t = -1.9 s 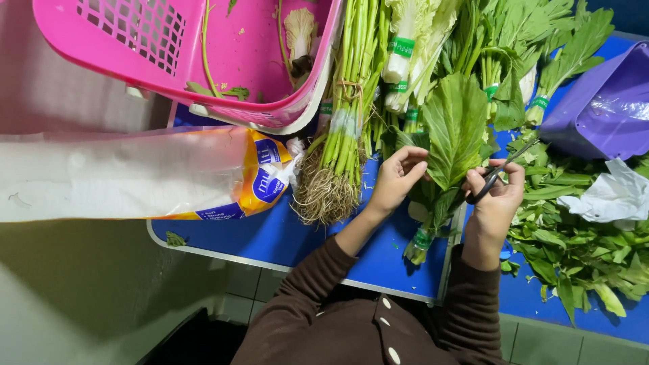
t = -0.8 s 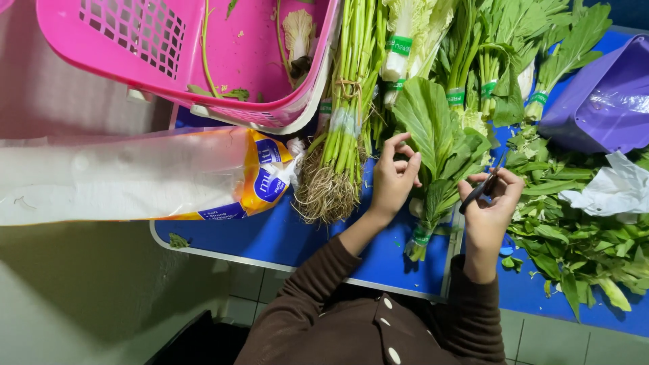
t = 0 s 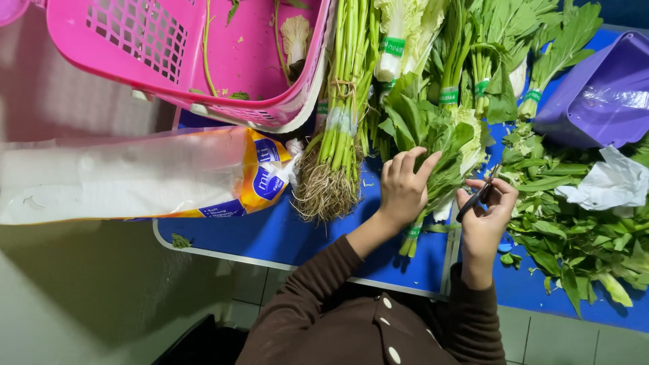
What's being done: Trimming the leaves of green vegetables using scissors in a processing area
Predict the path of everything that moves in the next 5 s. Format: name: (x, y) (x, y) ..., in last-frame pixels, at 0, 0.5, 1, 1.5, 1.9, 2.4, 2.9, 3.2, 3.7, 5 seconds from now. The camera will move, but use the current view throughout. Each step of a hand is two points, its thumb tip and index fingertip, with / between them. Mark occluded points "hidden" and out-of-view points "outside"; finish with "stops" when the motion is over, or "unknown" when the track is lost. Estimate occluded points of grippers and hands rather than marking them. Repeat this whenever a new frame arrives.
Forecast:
black-handled scissors: (483, 190) (477, 189) (494, 171) (494, 175) (485, 182) (482, 182) (483, 179) (474, 179) (447, 217) (448, 212)
left hand: (418, 176)/(437, 153) (440, 175)/(445, 158) (451, 184)/(459, 176) (450, 186)/(443, 157) (441, 175)/(441, 155) (435, 170)/(430, 166) (431, 172)/(425, 169) (430, 167)/(423, 165) (434, 169)/(426, 167) (434, 171)/(428, 169)
right hand: (460, 189)/(492, 180) (452, 189)/(483, 181) (473, 163)/(502, 157) (464, 173)/(491, 163) (457, 181)/(483, 172) (453, 180)/(482, 169) (455, 175)/(478, 169) (448, 180)/(462, 170) (438, 233)/(438, 213) (433, 232)/(440, 208)

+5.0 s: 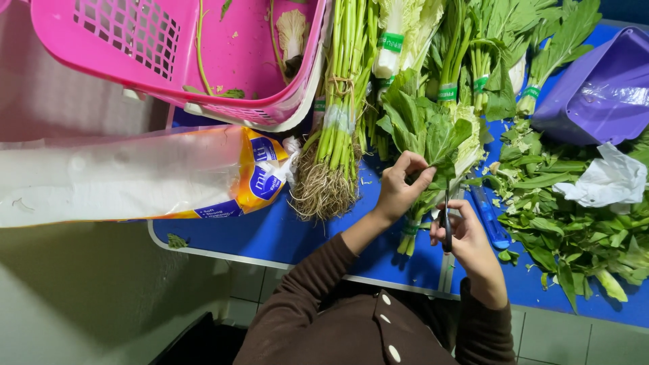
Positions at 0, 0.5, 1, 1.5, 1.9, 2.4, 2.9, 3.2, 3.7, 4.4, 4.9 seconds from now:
black-handled scissors: (447, 210) (447, 209) (445, 209) (445, 209) (444, 203) (447, 204) (470, 201) (547, 209) (485, 195) (438, 173) (449, 174)
left hand: (433, 168)/(427, 167) (436, 171)/(428, 169) (439, 174)/(431, 172) (437, 173)/(431, 170) (440, 178)/(436, 174) (444, 183)/(440, 178) (443, 181)/(438, 179) (440, 181)/(433, 180) (391, 148)/(387, 136) (415, 156)/(416, 145) (426, 160)/(415, 150)
right hand: (432, 230)/(439, 206) (432, 227)/(442, 202) (430, 225)/(439, 199) (430, 228)/(441, 198) (429, 220)/(441, 193) (430, 220)/(445, 195) (449, 214)/(465, 194) (573, 218)/(553, 195) (461, 194)/(485, 182) (416, 173)/(436, 162) (430, 175)/(447, 166)

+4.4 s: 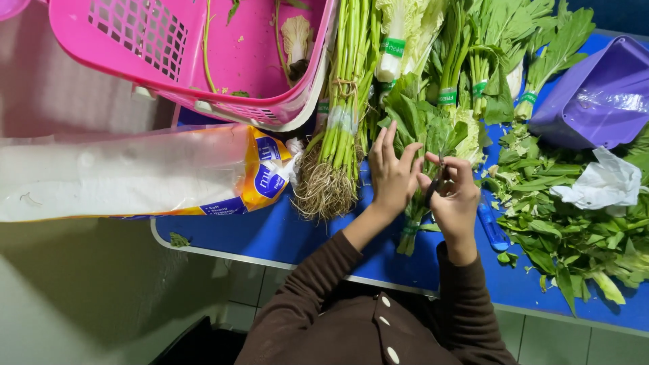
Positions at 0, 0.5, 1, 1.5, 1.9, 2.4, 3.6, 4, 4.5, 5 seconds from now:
black-handled scissors: (439, 174) (450, 175) (448, 178) (450, 177) (454, 177) (482, 177) (484, 191) (451, 230) (447, 223) (447, 216)
banded bunch of leafy greens: (423, 167) (424, 168) (423, 169) (423, 168) (424, 168) (437, 167) (438, 169) stops
left hand: (417, 158)/(418, 148) (427, 162)/(416, 152) (421, 160)/(410, 158) (412, 162)/(406, 163) (426, 165)/(421, 171) (453, 184)/(448, 184) (442, 180)/(423, 176) (443, 181)/(424, 182) (449, 182)/(429, 180) (448, 185)/(429, 183)
right hand: (418, 174)/(437, 163) (431, 176)/(448, 168) (428, 181)/(447, 172) (429, 182)/(447, 173) (430, 178)/(450, 169) (460, 170)/(478, 169) (467, 185)/(480, 180) (447, 244)/(436, 224) (454, 232)/(433, 220) (452, 221)/(437, 210)

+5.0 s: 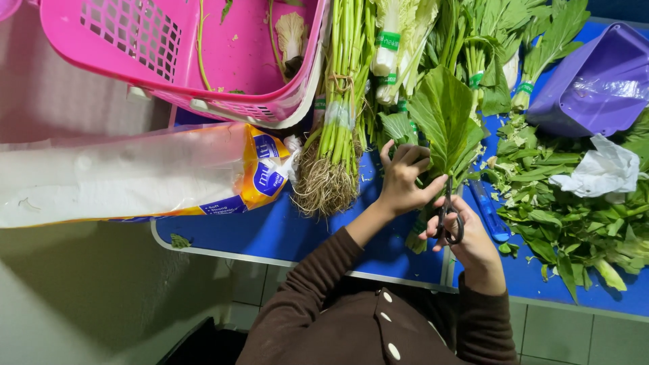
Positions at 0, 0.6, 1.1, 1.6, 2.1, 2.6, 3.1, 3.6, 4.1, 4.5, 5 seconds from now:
black-handled scissors: (446, 208) (539, 209) (475, 192) (445, 186) (433, 197) (428, 188) (426, 185) (428, 180) (430, 178) stops
banded bunch of leafy greens: (440, 162) (439, 164) (439, 163) (427, 162) (423, 163) stops
left hand: (446, 176)/(427, 175) (444, 177)/(428, 172) (439, 174)/(423, 162) (429, 157)/(415, 156) (419, 156)/(409, 159) (421, 146)/(417, 142) (421, 146)/(418, 144) (423, 145)/(422, 139) (423, 152)/(423, 142) (427, 151)/(428, 144) (428, 155)/(429, 149)
right hand: (451, 213)/(435, 203) (559, 215)/(535, 190) (456, 204)/(479, 181) (427, 195)/(454, 172) (416, 208)/(440, 190) (413, 204)/(433, 185) (411, 200)/(431, 182) (415, 194)/(435, 177) (415, 193)/(438, 174) (415, 191)/(437, 170) (420, 189)/(440, 170)

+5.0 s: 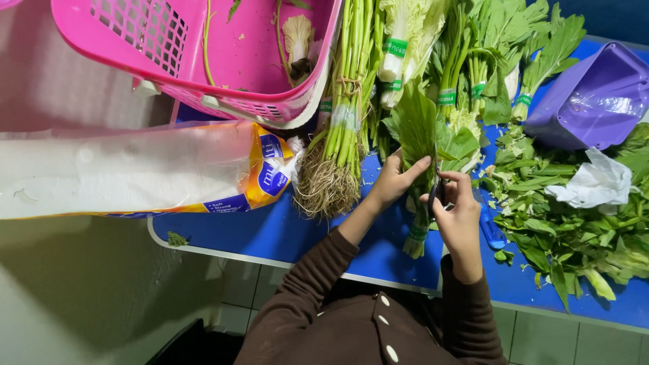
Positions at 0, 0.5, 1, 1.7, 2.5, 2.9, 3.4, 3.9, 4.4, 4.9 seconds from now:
black-handled scissors: (436, 179) (461, 188) (436, 186) (438, 184) (438, 184) (438, 184) (527, 179) (444, 163) (464, 160) (620, 205)
left hand: (432, 161)/(433, 155) (434, 164)/(436, 158) (431, 168)/(434, 160) (428, 164)/(431, 159) (429, 167)/(432, 159) (430, 166)/(433, 157) (429, 165)/(431, 172) (426, 165)/(430, 156) (426, 164)/(428, 157) (420, 157)/(426, 165)
right hand: (423, 194)/(443, 176) (442, 197)/(466, 178) (424, 200)/(441, 179) (422, 200)/(441, 177) (425, 201)/(439, 176) (425, 197)/(438, 174) (513, 181)/(528, 170) (436, 169)/(449, 150) (452, 162)/(468, 145) (602, 201)/(644, 202)

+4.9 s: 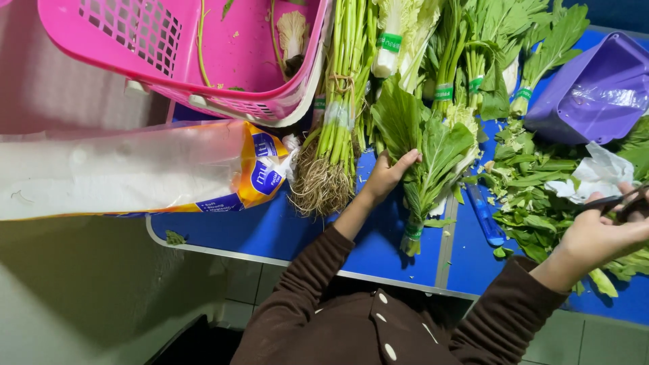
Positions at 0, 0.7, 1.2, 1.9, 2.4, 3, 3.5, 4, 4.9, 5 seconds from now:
black-handled scissors: (621, 200) (449, 167) (452, 170) (484, 181) (483, 190) (481, 188) (426, 222) (423, 215) stops
left hand: (416, 153)/(422, 161) (405, 147)/(353, 128) (397, 146)/(399, 138) (414, 153)/(418, 129) (442, 175)/(441, 168) (433, 163)/(425, 165) (428, 161)/(420, 165) stops
right hand: (603, 196)/(645, 197) (432, 176)/(458, 161) (434, 173)/(456, 165) (458, 177)/(476, 167) (451, 191)/(472, 173) (462, 189)/(491, 175) (448, 237)/(413, 218) (436, 227)/(413, 210) (437, 229)/(412, 211) (440, 223)/(415, 206)

